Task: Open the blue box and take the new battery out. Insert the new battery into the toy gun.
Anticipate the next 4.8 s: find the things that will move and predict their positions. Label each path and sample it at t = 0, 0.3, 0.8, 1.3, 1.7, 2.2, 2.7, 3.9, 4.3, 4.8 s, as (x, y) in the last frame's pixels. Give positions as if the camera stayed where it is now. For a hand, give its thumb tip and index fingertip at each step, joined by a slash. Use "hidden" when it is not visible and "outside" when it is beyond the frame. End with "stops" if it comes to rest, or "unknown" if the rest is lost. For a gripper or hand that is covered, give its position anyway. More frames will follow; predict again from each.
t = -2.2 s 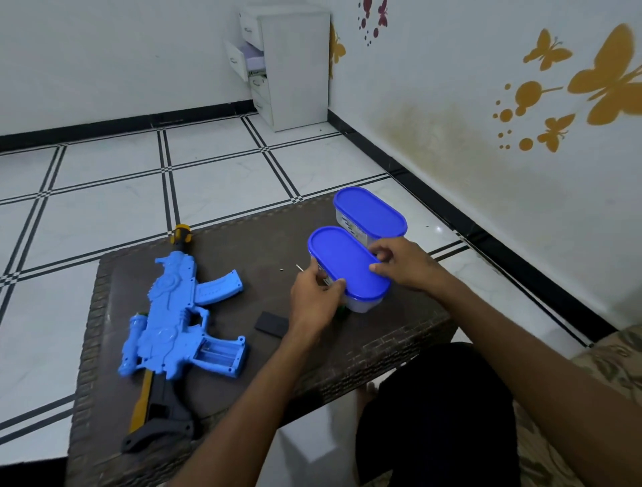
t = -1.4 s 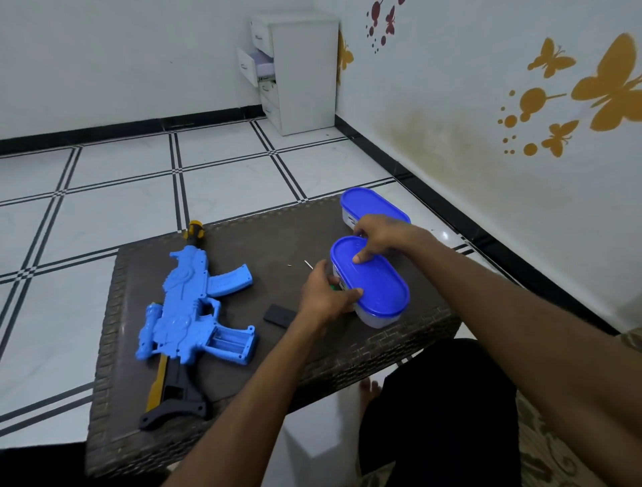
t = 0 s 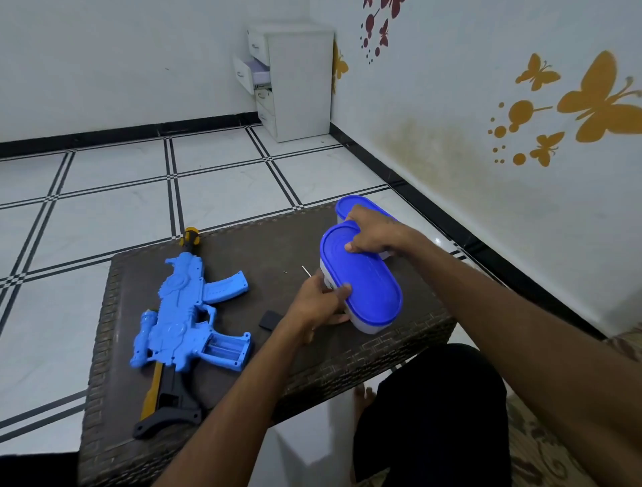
blue oval lid: (361, 273) (369, 272) (387, 225) (373, 215) (370, 218) stops
clear oval plastic box: (357, 307) (357, 302) (365, 292) (371, 298) stops
blue toy gun: (181, 321) (181, 321) (181, 321) (181, 321) (181, 321) (181, 321) (182, 308) (181, 317) (181, 316) (190, 318)
gold and black AA battery: hidden hidden hidden hidden hidden hidden (348, 262) (229, 350) (228, 350) (245, 358)
left hand: (351, 283)/(345, 271) (346, 274)/(326, 250) (343, 285)/(331, 265) (337, 279)/(335, 273) (336, 274)/(338, 267) (308, 294)/(314, 286) (208, 320)/(190, 304) (214, 330)/(192, 302) (214, 330)/(192, 302) (222, 336)/(200, 306)
right hand: (347, 244)/(349, 221) (364, 235)/(361, 218) (400, 191)/(393, 176) (399, 218)/(384, 214) (402, 242)/(380, 237) (356, 303)/(350, 288) (353, 266)/(351, 259) (238, 361)/(238, 336) (232, 355)/(231, 331) (346, 282)/(344, 281)

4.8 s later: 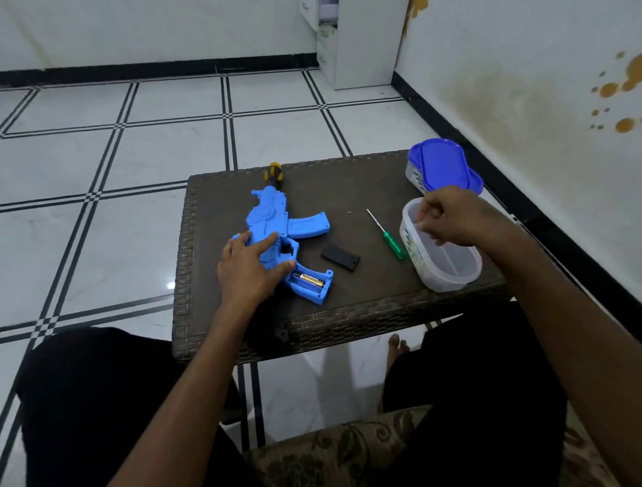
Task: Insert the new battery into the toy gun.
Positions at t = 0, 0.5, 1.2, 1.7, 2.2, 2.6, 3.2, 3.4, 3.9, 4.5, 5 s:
gold and black AA battery: hidden hidden (368, 229) (322, 270) (310, 278) (308, 283) (316, 281) (318, 281) (325, 279) stops
left hand: (292, 259)/(272, 229) (293, 259)/(273, 230) (293, 259)/(274, 231) (292, 259)/(273, 230) (292, 260)/(273, 231) (292, 260)/(274, 230) (288, 258)/(274, 231) (284, 257)/(274, 230) (295, 259)/(284, 233) stops
right hand: (421, 225)/(419, 223) (436, 266)/(424, 250) (366, 215)/(365, 207) (318, 259)/(317, 255) (312, 284)/(300, 270) (318, 279)/(299, 278) (293, 279)/(299, 262) (299, 276)/(302, 263) (432, 246)/(427, 240) (426, 264)/(412, 240) (384, 206)/(386, 196)

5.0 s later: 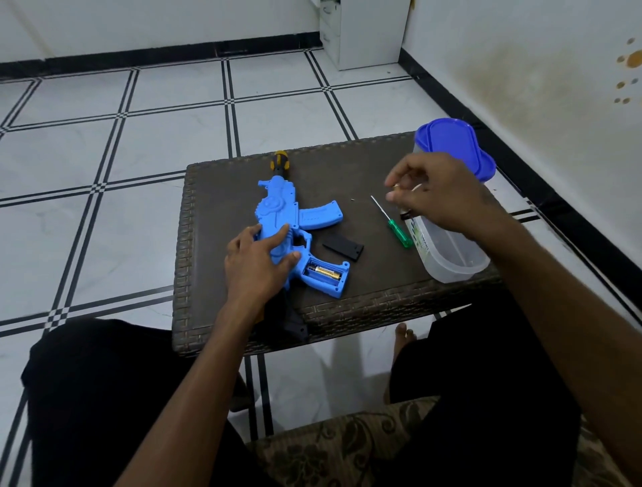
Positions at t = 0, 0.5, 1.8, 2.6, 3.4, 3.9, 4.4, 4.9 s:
gold and black AA battery: (409, 214) (326, 259) (317, 268) (319, 259) (317, 270) (321, 266) (320, 278) (324, 280)
right hand: (388, 192)/(390, 181) (326, 257)/(323, 244) (316, 262)/(311, 258) (322, 250)/(315, 241) (315, 274)/(318, 265) (318, 263)/(318, 252) (310, 268)/(302, 271) (332, 279)/(314, 280)

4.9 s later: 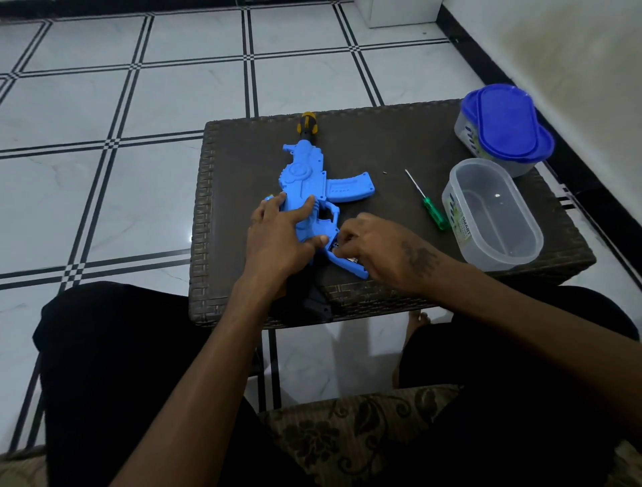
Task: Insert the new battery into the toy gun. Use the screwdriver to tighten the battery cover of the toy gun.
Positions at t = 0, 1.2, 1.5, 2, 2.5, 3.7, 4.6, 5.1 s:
blue toy gun: (303, 197) (299, 202) (292, 202) (292, 201) (291, 202) (291, 201) (278, 203) (274, 198)
black battery cover: hidden (361, 245) (350, 248) (346, 248) (350, 252) (346, 249) (340, 247) (341, 245)
left hand: (323, 235)/(309, 193) (322, 243)/(298, 201) (317, 243)/(290, 201) (317, 243)/(291, 202) (317, 244)/(291, 202) (317, 244)/(293, 204) (319, 239)/(286, 208) (336, 234)/(285, 194)
right hand: (359, 258)/(339, 258) (368, 258)/(366, 230) (354, 257)/(350, 230) (347, 258)/(344, 228) (354, 263)/(351, 232) (369, 258)/(360, 241) (367, 249)/(351, 228) (413, 163)/(406, 155)

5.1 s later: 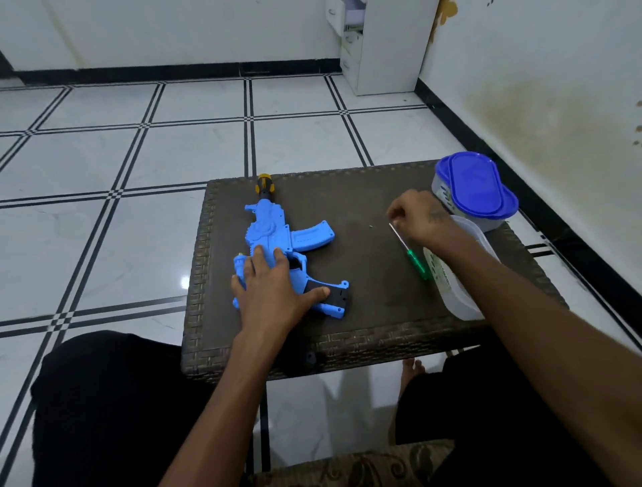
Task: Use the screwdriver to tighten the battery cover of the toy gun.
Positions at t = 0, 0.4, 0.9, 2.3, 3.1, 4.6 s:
tiny metal screw: (370, 227) hidden hidden (355, 263) (350, 277) (352, 287)
right hand: (395, 219)/(389, 212) (370, 225)/(368, 223) (375, 221)/(369, 222) (358, 261)/(359, 261) (351, 272)/(351, 272) (354, 284)/(355, 286)

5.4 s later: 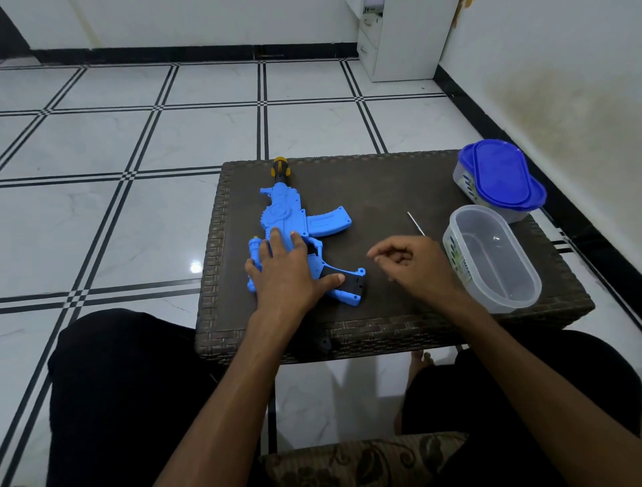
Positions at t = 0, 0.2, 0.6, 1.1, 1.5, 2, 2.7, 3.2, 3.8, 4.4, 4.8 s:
green-handled screwdriver: (421, 232) (421, 232) (421, 232) (421, 232) (421, 232) (421, 232) (414, 265) (405, 269) (411, 268) (405, 272) (402, 273)
right hand: (378, 258)/(370, 256) (369, 281)/(364, 275) (362, 285)/(359, 279) (366, 288)/(359, 283) (375, 283)/(364, 280) (395, 257)/(390, 240) (414, 267)/(411, 248) (395, 264)/(390, 250) (400, 241)/(417, 216) (389, 245)/(394, 208) (381, 245)/(386, 206)

